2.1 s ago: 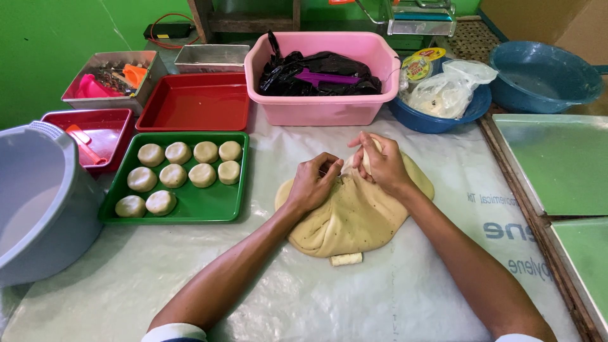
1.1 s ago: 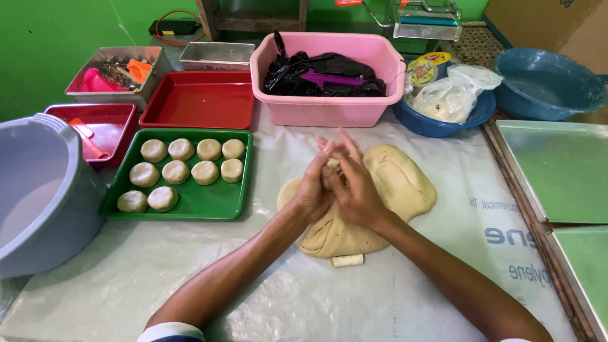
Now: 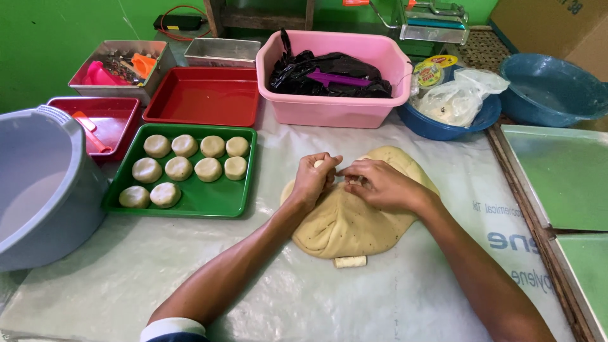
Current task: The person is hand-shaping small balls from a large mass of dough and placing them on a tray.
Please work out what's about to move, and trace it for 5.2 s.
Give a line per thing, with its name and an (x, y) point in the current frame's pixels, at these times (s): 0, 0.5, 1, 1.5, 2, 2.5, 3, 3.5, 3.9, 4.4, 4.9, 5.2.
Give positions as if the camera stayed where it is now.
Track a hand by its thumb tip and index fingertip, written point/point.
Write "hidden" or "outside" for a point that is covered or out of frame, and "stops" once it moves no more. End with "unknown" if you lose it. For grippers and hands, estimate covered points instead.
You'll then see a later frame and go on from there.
small dough ball: (318, 165) (320, 163) (321, 161) (332, 163) (329, 160) (323, 159) (321, 162) stops
left hand: (340, 157)/(331, 173) (340, 155)/(336, 168) (340, 153)/(337, 163) (356, 163)/(349, 162) (339, 161)/(349, 153) (332, 153)/(340, 149) (328, 162)/(338, 153) (327, 164)/(332, 149) (327, 160)/(331, 147) (339, 152)/(345, 173) (340, 149)/(335, 180) (353, 163)/(344, 165)
right hand: (348, 187)/(344, 184) (339, 193)/(342, 190) (351, 160)/(350, 159) (345, 168)/(342, 155) (356, 161)/(352, 143) (354, 162)/(351, 144) (354, 162)/(350, 145) (354, 163)/(349, 146) (353, 163)/(348, 148) stops

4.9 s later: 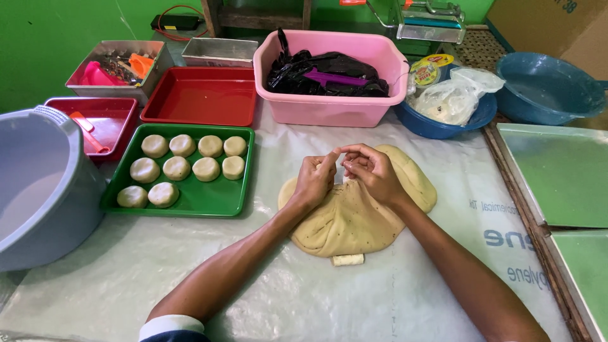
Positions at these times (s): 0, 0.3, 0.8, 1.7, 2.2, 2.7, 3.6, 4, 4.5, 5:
small dough ball: (319, 163) (319, 164) (318, 160) (322, 161) (319, 159) (323, 157) (316, 159) (315, 158) (322, 160) (336, 164)
left hand: (336, 149)/(331, 180) (348, 162)/(340, 164) (330, 160)/(317, 135) (342, 169)/(316, 134) (331, 151)/(336, 144) (344, 162)/(331, 138) (338, 152)/(331, 167) (333, 146)/(327, 174) (338, 155)/(338, 174) (341, 148)/(348, 141)

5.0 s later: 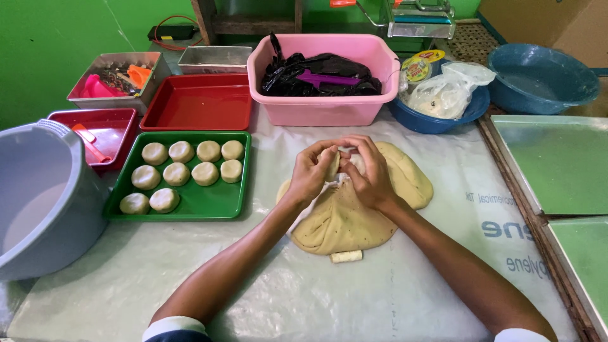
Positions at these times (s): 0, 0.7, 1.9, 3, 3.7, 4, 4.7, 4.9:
small dough ball: (332, 164) hidden (323, 178) (361, 192) (339, 190) (330, 190) (320, 186) (366, 187)
left hand: (335, 148)/(342, 141) (329, 134)/(362, 152) (295, 133)/(311, 94) (368, 231)/(361, 135) (370, 239)/(360, 143) (313, 157)/(304, 116) (306, 142)/(303, 114) (377, 205)/(354, 149)
right hand: (340, 159)/(340, 142) (346, 146)/(347, 148) (325, 204)/(327, 137) (377, 140)/(353, 119) (373, 169)/(343, 146) (349, 187)/(329, 136) (323, 197)/(324, 150) (368, 196)/(372, 120)

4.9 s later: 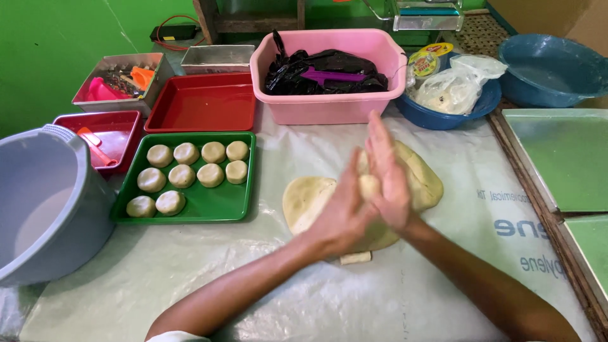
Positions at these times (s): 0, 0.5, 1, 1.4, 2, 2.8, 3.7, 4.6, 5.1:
small dough ball: (369, 187) (329, 189) (352, 192) (373, 194) (343, 182) (368, 186) (376, 197) (360, 163) (339, 166)
left hand: (380, 205)/(356, 148) (328, 151)/(312, 105) (352, 212)/(344, 126) (391, 225)/(355, 157) (353, 176)/(323, 118) (376, 196)/(354, 148) (391, 236)/(374, 156) (369, 177)/(356, 147) (342, 156)/(325, 144)
right hand: (369, 197)/(373, 118) (337, 200)/(336, 151) (360, 172)/(328, 164) (411, 141)/(373, 96) (370, 162)/(349, 120) (408, 141)/(375, 100) (401, 133)/(361, 115) (388, 151)/(384, 108) (329, 184)/(332, 151)

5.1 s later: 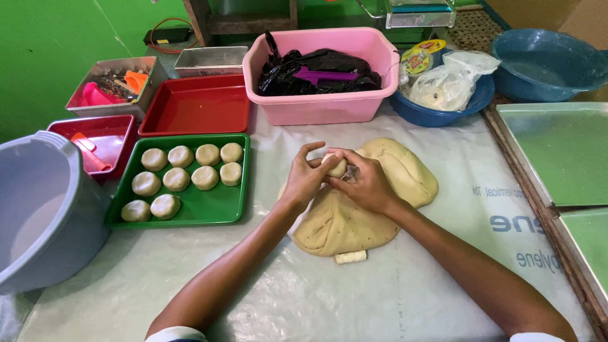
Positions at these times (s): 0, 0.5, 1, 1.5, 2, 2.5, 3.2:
small dough ball: (334, 165) (338, 163) (345, 172) (341, 173) (338, 171) (340, 176) (341, 176)
left hand: (337, 156)/(321, 144) (346, 170)/(332, 144) (345, 171)/(334, 144) (349, 174)/(338, 148) (348, 183)/(333, 142) (345, 174)/(332, 142) (354, 190)/(336, 139)
right hand: (325, 184)/(327, 150) (328, 179)/(332, 153) (324, 184)/(324, 164) (327, 185)/(325, 158) (325, 183)/(322, 160) (324, 190)/(323, 167) (332, 190)/(323, 169)

